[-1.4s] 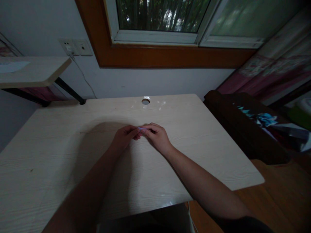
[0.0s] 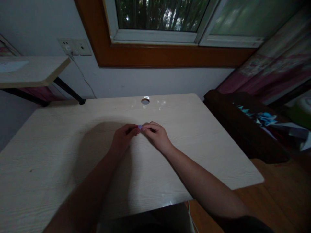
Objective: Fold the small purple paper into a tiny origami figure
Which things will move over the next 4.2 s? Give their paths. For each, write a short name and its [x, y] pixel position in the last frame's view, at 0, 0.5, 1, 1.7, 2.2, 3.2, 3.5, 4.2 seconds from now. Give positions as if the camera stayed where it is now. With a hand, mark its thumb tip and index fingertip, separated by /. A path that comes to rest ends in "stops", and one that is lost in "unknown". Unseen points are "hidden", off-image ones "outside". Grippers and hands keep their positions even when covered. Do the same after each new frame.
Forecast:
left hand: [139, 129]/[138, 129] [139, 130]/[138, 131] [140, 131]/[139, 133] stops

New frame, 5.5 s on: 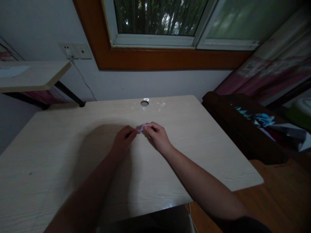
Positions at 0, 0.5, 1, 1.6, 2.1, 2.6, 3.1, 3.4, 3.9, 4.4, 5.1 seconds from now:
right hand: [145, 127]/[144, 129] [144, 127]/[143, 129] [145, 126]/[143, 130] [145, 127]/[145, 132] [145, 127]/[146, 134] [144, 127]/[145, 135] [145, 127]/[145, 137] [144, 130]/[143, 138] [143, 131]/[141, 134] stops

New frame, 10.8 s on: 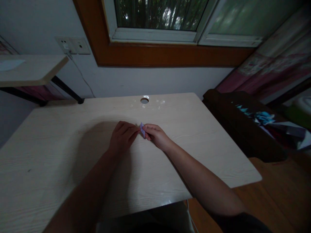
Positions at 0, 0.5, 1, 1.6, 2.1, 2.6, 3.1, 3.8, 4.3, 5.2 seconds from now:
right hand: [143, 127]/[145, 135] [143, 128]/[145, 127] [145, 129]/[142, 129] [144, 132]/[143, 132] [143, 135]/[142, 131] [145, 134]/[141, 131] [143, 133]/[142, 131] stops

